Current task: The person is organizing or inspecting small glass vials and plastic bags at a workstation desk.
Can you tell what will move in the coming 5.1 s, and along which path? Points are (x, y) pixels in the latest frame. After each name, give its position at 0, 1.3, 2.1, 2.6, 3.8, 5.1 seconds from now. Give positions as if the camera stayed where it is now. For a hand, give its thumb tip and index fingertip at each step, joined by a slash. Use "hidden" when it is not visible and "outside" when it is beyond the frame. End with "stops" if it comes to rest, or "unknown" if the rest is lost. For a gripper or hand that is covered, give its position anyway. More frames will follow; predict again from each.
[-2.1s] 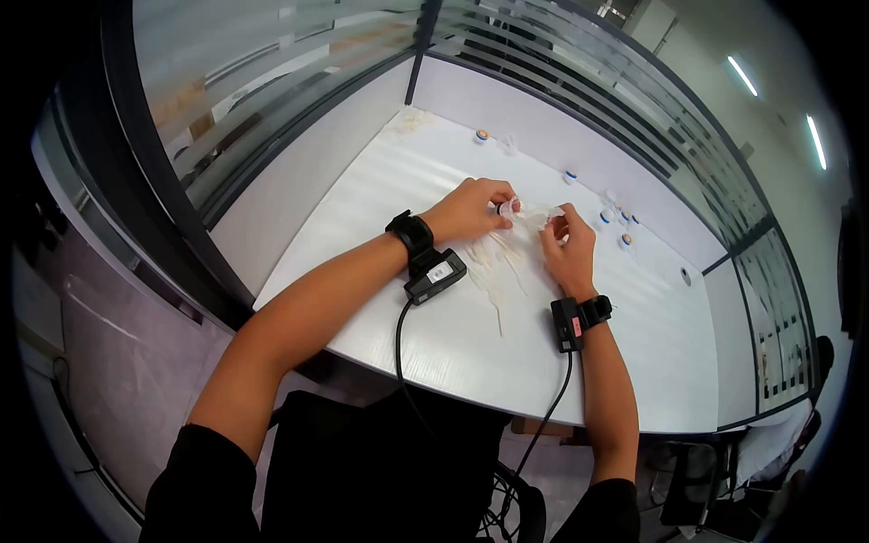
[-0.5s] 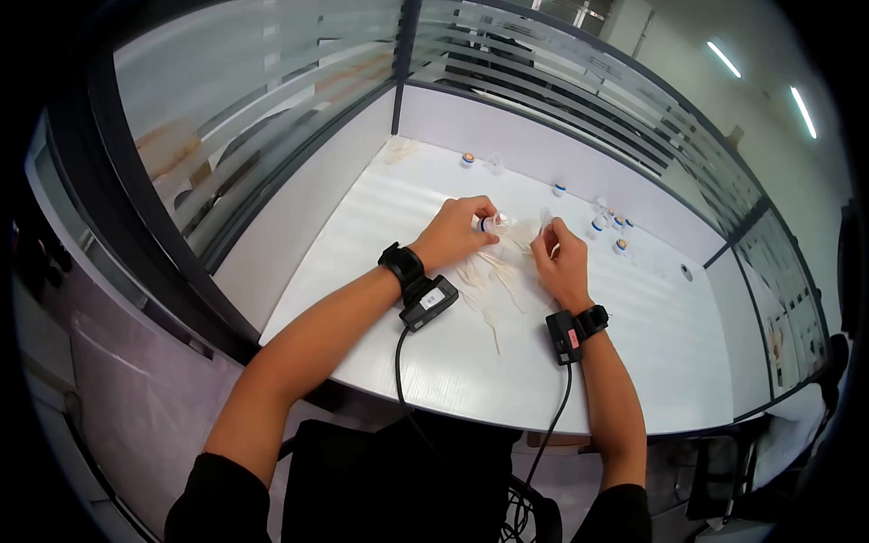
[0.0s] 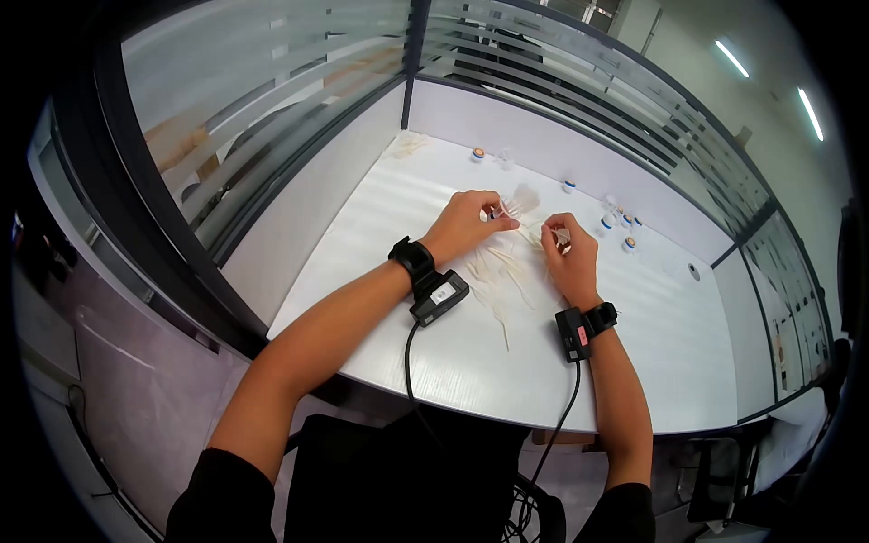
small translucent plastic collar: (561, 239) (548, 239) (543, 236) hidden hidden hidden
left hand: (516, 226)/(501, 219) (501, 230)/(500, 224) (501, 230)/(502, 221) (504, 227)/(499, 222) (499, 229)/(503, 226) (495, 229)/(499, 228)
right hand: (545, 230)/(549, 225) (530, 235)/(537, 222) (528, 234)/(539, 212) (545, 225)/(535, 236) (532, 236)/(526, 252) (530, 238)/(522, 254)

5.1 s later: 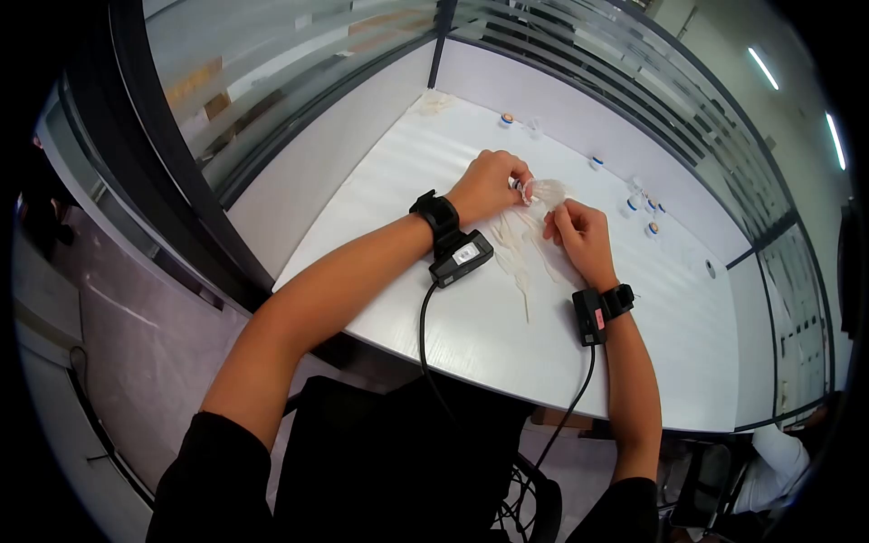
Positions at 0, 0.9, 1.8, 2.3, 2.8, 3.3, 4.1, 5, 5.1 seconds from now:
white feather shuttlecock with blue band: (538, 191) (535, 163) (530, 165) (529, 162) (542, 166) (542, 177) (540, 170) (538, 181) (537, 182)
small translucent plastic collar: hidden hidden hidden hidden (584, 189) hidden hidden (566, 216) (566, 217)
left hand: (521, 195)/(525, 194) (536, 180)/(520, 156) (539, 201)/(523, 171) (546, 186)/(524, 177) (534, 186)/(525, 172) (533, 193)/(529, 176) (536, 183)/(524, 174) (531, 192)/(533, 178) (529, 189)/(533, 176)
right hand: (557, 208)/(547, 224) (555, 203)/(559, 197) (571, 202)/(569, 191) (573, 200)/(575, 194) (566, 191)/(566, 188) (557, 195)/(554, 191) (541, 209)/(544, 204) (547, 203)/(551, 201) (546, 203)/(549, 200)

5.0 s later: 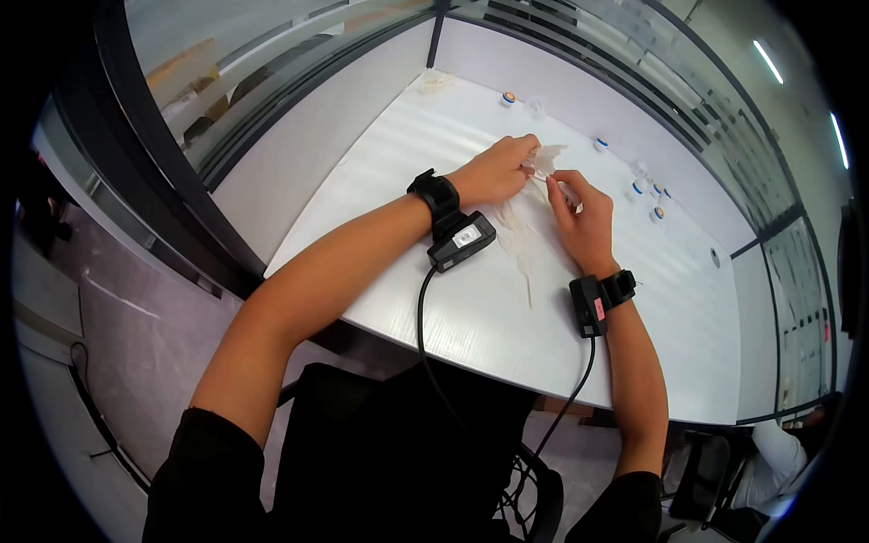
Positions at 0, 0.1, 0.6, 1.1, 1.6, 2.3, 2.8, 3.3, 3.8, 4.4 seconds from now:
white feather shuttlecock with blue band: (540, 162) (540, 162) (541, 163) (545, 166) (546, 170) (549, 163) (552, 164) (553, 164) (555, 167) (555, 174)
left hand: (533, 173)/(535, 158) (531, 170)/(535, 156) (531, 174)/(539, 161) (531, 174)/(543, 154) (528, 177)/(545, 159) (541, 172)/(543, 152) (544, 177)/(544, 154) (547, 178)/(546, 155) (548, 182)/(534, 173) (550, 191)/(529, 182)

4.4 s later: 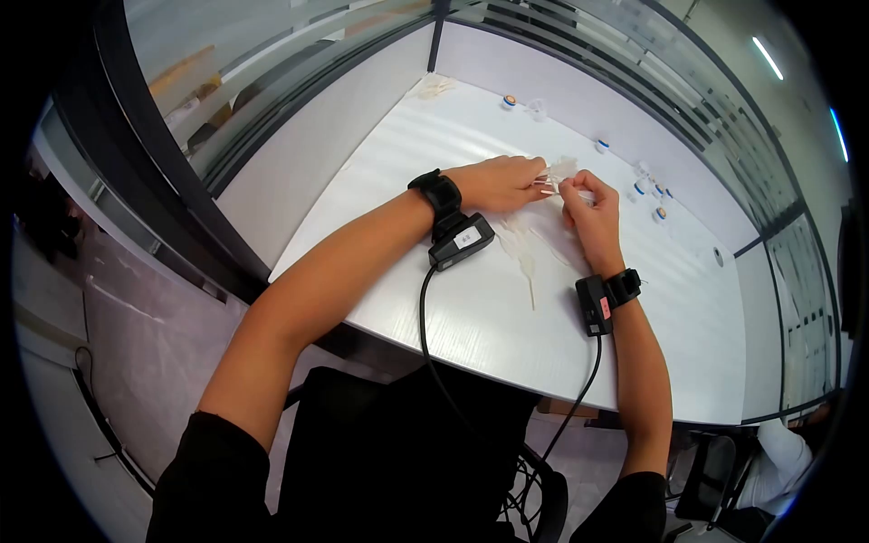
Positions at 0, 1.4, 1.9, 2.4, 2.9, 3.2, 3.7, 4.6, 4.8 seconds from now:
left hand: (551, 192)/(530, 184) (534, 197)/(531, 177) (531, 192)/(536, 169) (585, 172)/(625, 174) (592, 294)/(616, 304) (599, 296)/(618, 306) (551, 162)/(558, 163) (536, 182)/(536, 163) (536, 182)/(535, 163)

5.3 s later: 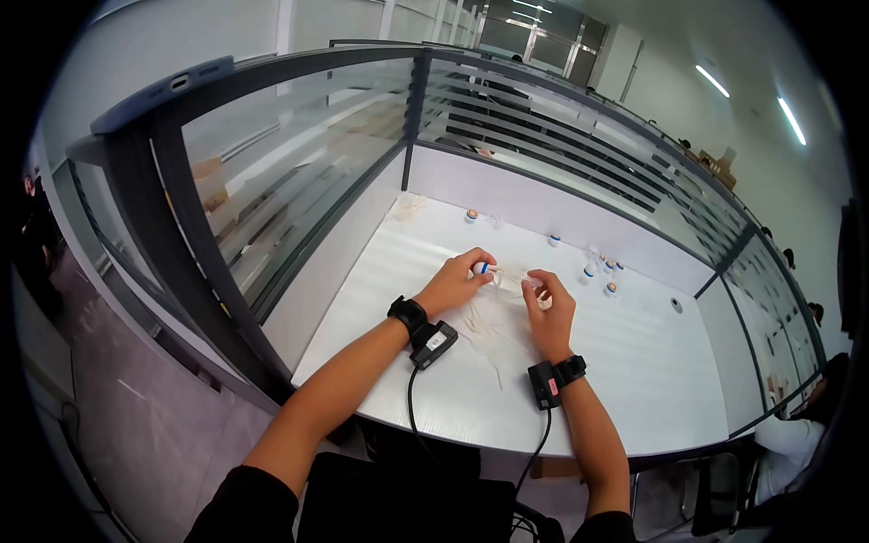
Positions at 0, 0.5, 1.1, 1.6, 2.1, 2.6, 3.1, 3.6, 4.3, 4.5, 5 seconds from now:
white feather shuttlecock with blue band: (498, 274) (499, 272) (507, 271) (512, 282) (516, 283) (509, 282) (507, 275) (505, 277) (503, 280) (507, 283) (510, 283)
left hand: (490, 278)/(492, 264) (491, 276)/(491, 262) (500, 276)/(495, 269) (508, 288)/(498, 275) (509, 305)/(502, 276) (507, 302)/(499, 283) (507, 296)/(497, 276) (510, 301)/(496, 277) (508, 305)/(496, 288) (510, 311)/(502, 291) (512, 314)/(500, 295)
right hand: (525, 286)/(531, 277) (537, 283)/(540, 274) (537, 285)/(539, 267) (532, 293)/(544, 257) (530, 296)/(536, 254) (533, 299)/(527, 257) (530, 299)/(524, 261) (531, 300)/(520, 264) (517, 294)/(512, 273) (515, 293)/(515, 280) (517, 292)/(515, 283)

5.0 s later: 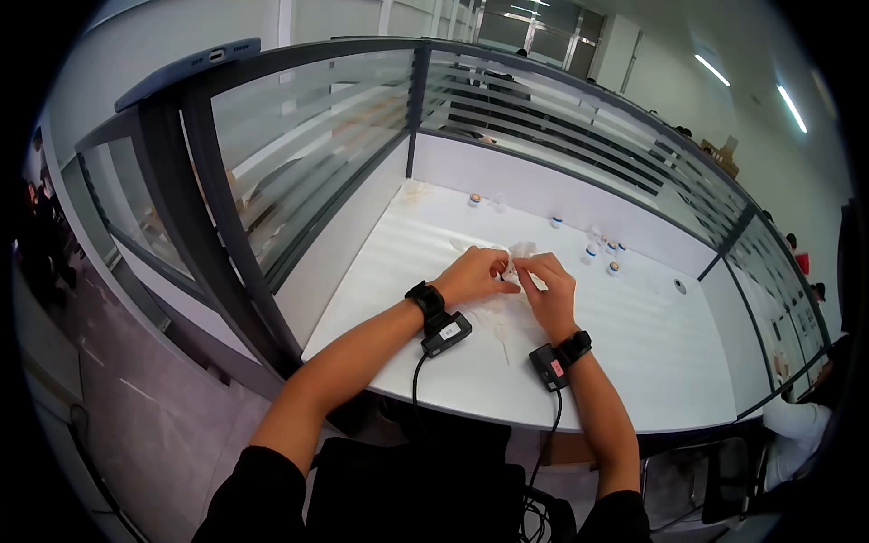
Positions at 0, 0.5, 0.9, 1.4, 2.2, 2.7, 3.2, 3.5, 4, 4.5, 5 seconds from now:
right hand: (522, 270)/(520, 261) (518, 273)/(515, 263) (521, 272)/(517, 262) (529, 267)/(526, 255) (522, 273)/(517, 262) (517, 278)/(512, 268) (520, 271)/(531, 237) (522, 271)/(531, 235) (520, 271)/(528, 239) (527, 263)/(534, 253) (513, 275)/(517, 271)

